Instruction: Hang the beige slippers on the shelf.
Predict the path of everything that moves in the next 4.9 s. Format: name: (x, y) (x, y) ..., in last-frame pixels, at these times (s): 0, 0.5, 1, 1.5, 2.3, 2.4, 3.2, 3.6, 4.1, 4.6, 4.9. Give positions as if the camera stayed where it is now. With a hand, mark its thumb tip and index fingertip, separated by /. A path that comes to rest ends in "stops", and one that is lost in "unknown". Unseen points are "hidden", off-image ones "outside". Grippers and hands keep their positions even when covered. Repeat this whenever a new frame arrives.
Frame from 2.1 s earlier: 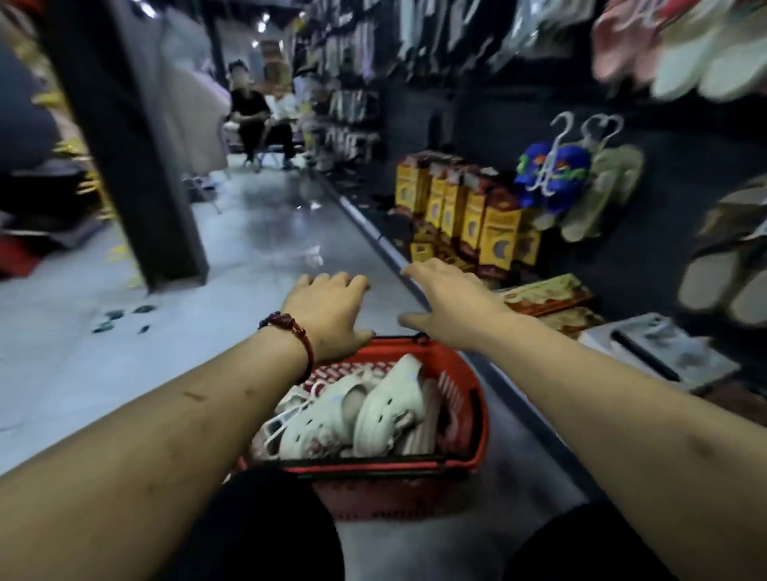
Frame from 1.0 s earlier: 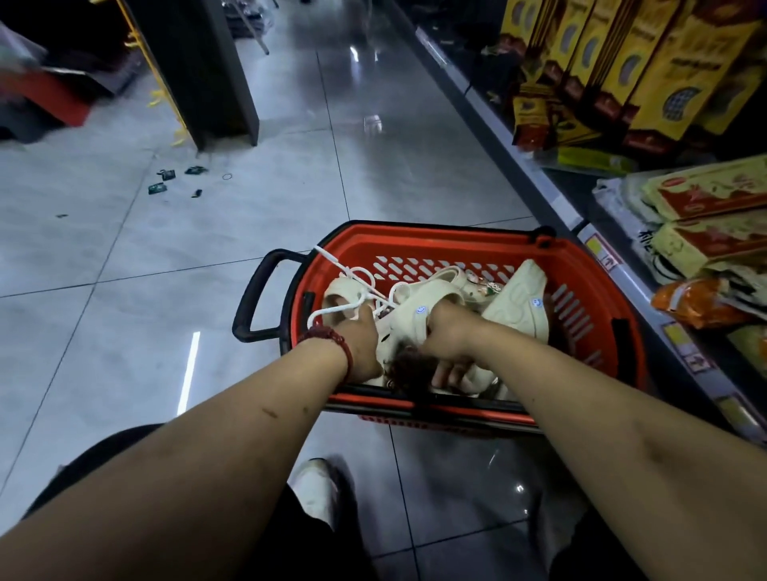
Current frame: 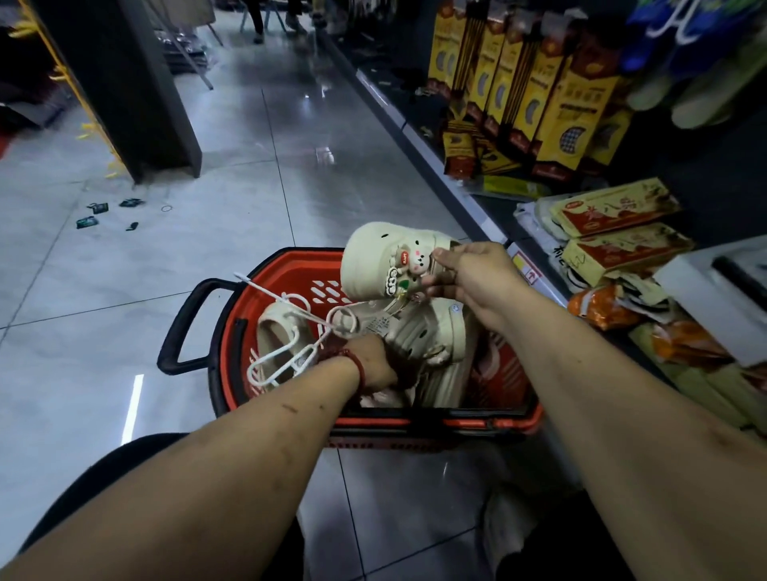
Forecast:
beige clog slipper with charms: (395, 261) (409, 226) (456, 226) (455, 255) (455, 300) (457, 300) (457, 299) (451, 297) (470, 267) (430, 256) (393, 262)
beige clog slipper with charms: (425, 332) (416, 318) (350, 293) (322, 251) (309, 279) (332, 307) (367, 350) stops
beige clog slipper with charms: hidden hidden hidden hidden (403, 316) (403, 316) (398, 303) (396, 305) (378, 227) (362, 248) (329, 270)
left hand: (397, 377)/(382, 369) (400, 342)/(382, 316) (322, 260)/(311, 250) (288, 220)/(262, 207) (285, 228)/(257, 217) (311, 255)/(291, 247) (377, 303)/(370, 292) (382, 292)/(367, 303) (331, 245)/(332, 253) (388, 324)/(380, 316) (368, 333)/(358, 326)
right hand: (433, 254)/(436, 255) (450, 247)/(456, 226) (473, 250)/(472, 231) (464, 268)/(472, 263) (461, 276)/(468, 264) (463, 276)/(469, 265) (466, 273)/(458, 275) (438, 287)/(453, 272) (477, 231)/(480, 239) (415, 248)/(448, 228) (375, 311)/(413, 239)

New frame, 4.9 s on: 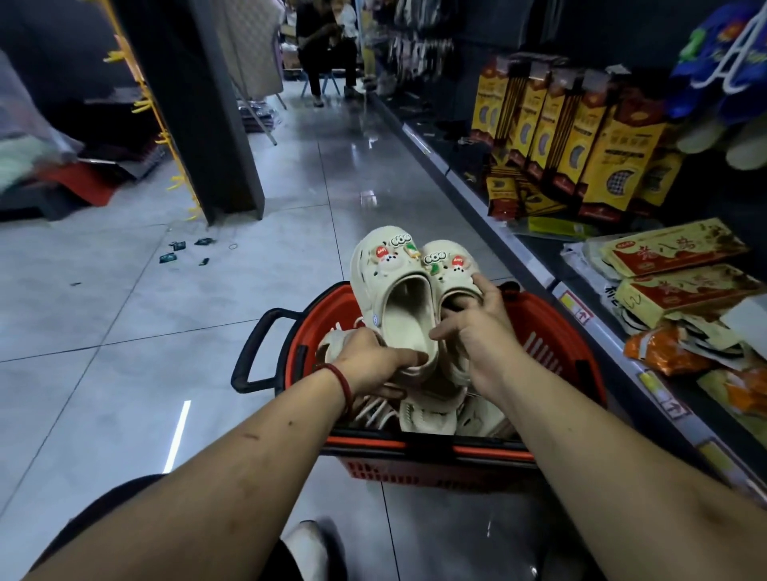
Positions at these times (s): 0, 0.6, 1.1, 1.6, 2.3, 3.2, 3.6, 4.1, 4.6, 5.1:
beige clog slipper with charms: (453, 294) (408, 287) (452, 296) (482, 295) (508, 280) (467, 290) (476, 302) (478, 307) (475, 309) (468, 348)
beige clog slipper with charms: (429, 395) hidden hidden (396, 360) (423, 338) hidden hidden hidden hidden hidden
beige clog slipper with charms: (394, 300) (357, 312) (397, 322) (430, 320) (461, 311) (415, 315) (419, 328) (419, 329) (418, 336) (415, 361)
white plastic shoe hanger: (370, 394) (370, 394) (370, 394) (370, 394) (370, 394) (334, 338) (328, 353) (315, 321) (334, 333) (331, 284)
white plastic shoe hanger: hidden hidden hidden hidden hidden (341, 358) (331, 375) (318, 340) (335, 353) (354, 314)
left hand: (426, 360)/(415, 354) (382, 326)/(363, 349) (393, 329)/(389, 342) (391, 358)/(380, 372) (384, 353)/(379, 362) (324, 331)/(318, 348) (318, 323)/(300, 352) (292, 289)/(289, 319) (325, 306)/(312, 328) (319, 295)/(319, 317)
right hand: (433, 339)/(468, 275) (383, 328)/(434, 268) (439, 309)/(481, 290) (464, 302)/(505, 289) (491, 296)/(530, 277) (451, 295)/(492, 285) (459, 305)/(498, 297) (462, 307)/(499, 301) (461, 308)/(498, 301) (453, 343)/(509, 328)

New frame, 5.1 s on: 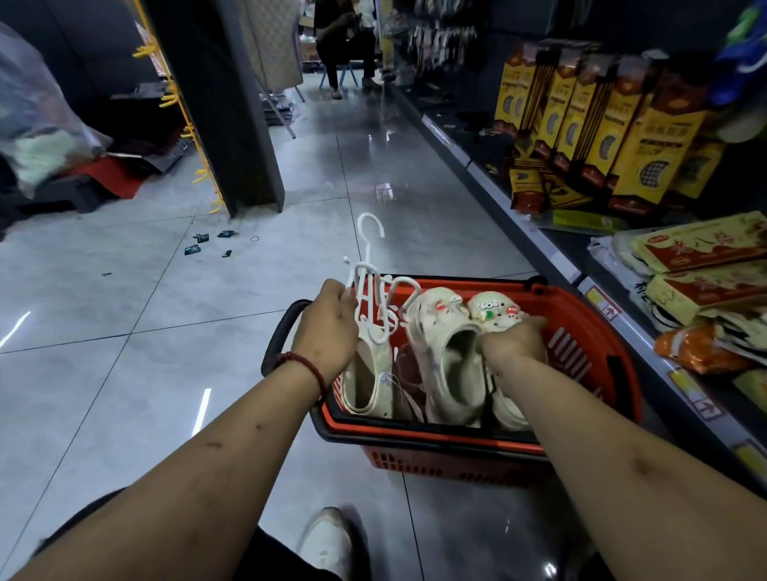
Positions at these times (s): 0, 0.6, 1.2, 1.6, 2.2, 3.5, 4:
beige clog slipper with charms: (501, 341) (496, 357) (506, 373) stops
beige clog slipper with charms: (447, 353) (428, 365) stops
white plastic shoe hanger: (367, 276) (387, 279) (388, 300) (377, 307) (386, 286) (319, 244) (369, 278)
white plastic shoe hanger: (383, 305) (404, 306) (403, 316) (404, 295) (427, 258) (397, 286) (388, 374)
left hand: (350, 287)/(349, 308) (374, 300)/(378, 314) (364, 299)/(370, 316) (353, 298)/(354, 316) (372, 290)/(362, 296) (308, 260)/(324, 274) (355, 290)/(365, 306)
right hand: (481, 336)/(539, 322) (501, 353)/(524, 330) (434, 293)/(434, 314) (451, 283)/(452, 304) (454, 278)/(459, 296) (423, 291)/(411, 301) (434, 355)/(409, 337)

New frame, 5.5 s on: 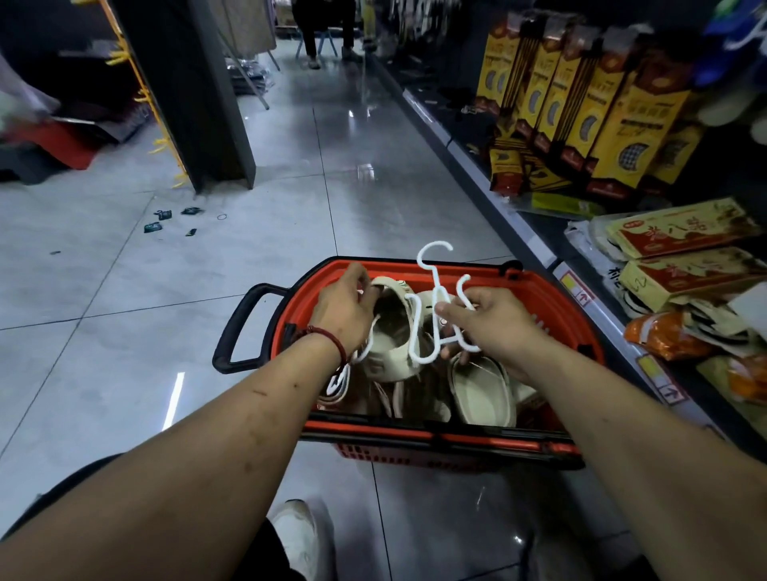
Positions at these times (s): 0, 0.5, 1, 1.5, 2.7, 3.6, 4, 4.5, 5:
beige clog slipper with charms: (393, 329) (405, 311) (420, 350) (418, 361) (451, 280) (477, 258) (461, 268) (413, 274) (413, 277)
white plastic shoe hanger: (440, 311) (448, 303) (442, 339) (435, 339) (500, 297) (524, 265) (509, 271) (458, 273) (465, 266)
white plastic shoe hanger: (348, 369) (348, 369) (348, 369) (348, 369) (418, 339) (416, 301) (381, 394) stops
left hand: (376, 284)/(369, 291) (397, 274)/(390, 276) (394, 320)/(381, 319) (402, 317)/(387, 324) (409, 379)/(436, 367) (401, 364)/(424, 365) (379, 376)/(393, 369) (413, 302)/(377, 249) (399, 306)/(386, 246)
right hand: (436, 304)/(437, 316) (444, 299)/(445, 307) (438, 335)/(445, 337) (421, 342)/(436, 336) (483, 285)/(497, 301) (513, 270)/(524, 279) (490, 270)/(505, 282) (433, 286)/(464, 292) (461, 271)/(457, 278)

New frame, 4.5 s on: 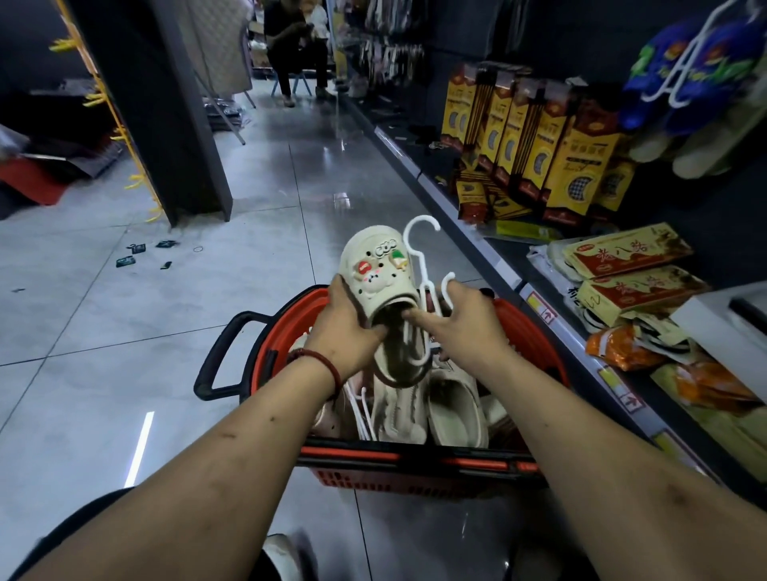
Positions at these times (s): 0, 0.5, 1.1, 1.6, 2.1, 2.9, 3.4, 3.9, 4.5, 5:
beige clog slipper with charms: (455, 405) (455, 405) (455, 405) (455, 405) (455, 405) (449, 383) (439, 361) (445, 289) (421, 283) (393, 298)
beige clog slipper with charms: (386, 300) (386, 302) (375, 305) (378, 297) (375, 346) (344, 355) (346, 368) (354, 382) (363, 374) (333, 365)
white plastic shoe hanger: (425, 297) (432, 291) (422, 284) (419, 276) (379, 286) (369, 306) (377, 323) (392, 339) (381, 308) (355, 309)
left hand: (386, 325)/(352, 277) (373, 330)/(360, 275) (370, 337)/(330, 277) (379, 321)/(369, 297) (389, 274)/(372, 274) (368, 279)/(358, 290) (377, 294)/(365, 307) (397, 305)/(381, 317) (390, 285)/(375, 295) (354, 279)/(332, 300)
right hand: (404, 310)/(432, 314) (429, 295)/(425, 301) (419, 290)/(414, 286) (415, 289)/(414, 280) (392, 314)/(389, 300) (449, 393)/(464, 350) (459, 357)/(463, 344) (469, 295)/(483, 277) (455, 315)/(470, 250) (441, 330)/(425, 266)

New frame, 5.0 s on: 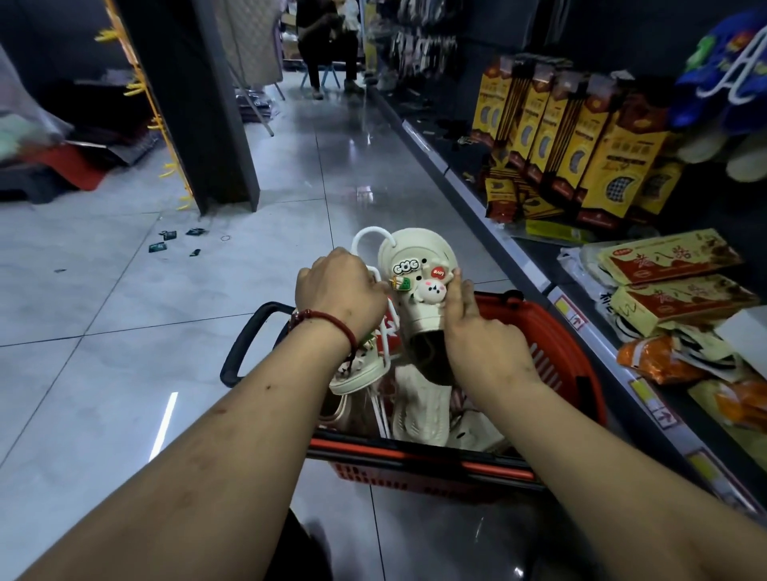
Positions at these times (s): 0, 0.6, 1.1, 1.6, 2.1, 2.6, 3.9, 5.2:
beige clog slipper with charms: (424, 297) (392, 303) (394, 297) (402, 264) (477, 269) outside hidden (721, 261)
beige clog slipper with charms: (360, 362) (322, 348) (318, 339) (328, 329) (363, 344) (670, 368) hidden (565, 338)
white plastic shoe hanger: (383, 305) (353, 306) (355, 303) (358, 278) (421, 281) outside hidden (608, 259)
left hand: (384, 276)/(361, 296) (355, 262)/(341, 285) (361, 264)/(344, 282) (377, 259)/(363, 249) (434, 278)/(426, 267) outside/(747, 198) unknown
right hand: (471, 332)/(458, 265) (414, 341)/(417, 317) (411, 332)/(423, 319) (375, 315)/(373, 297) (434, 307)/(435, 328) outside unknown

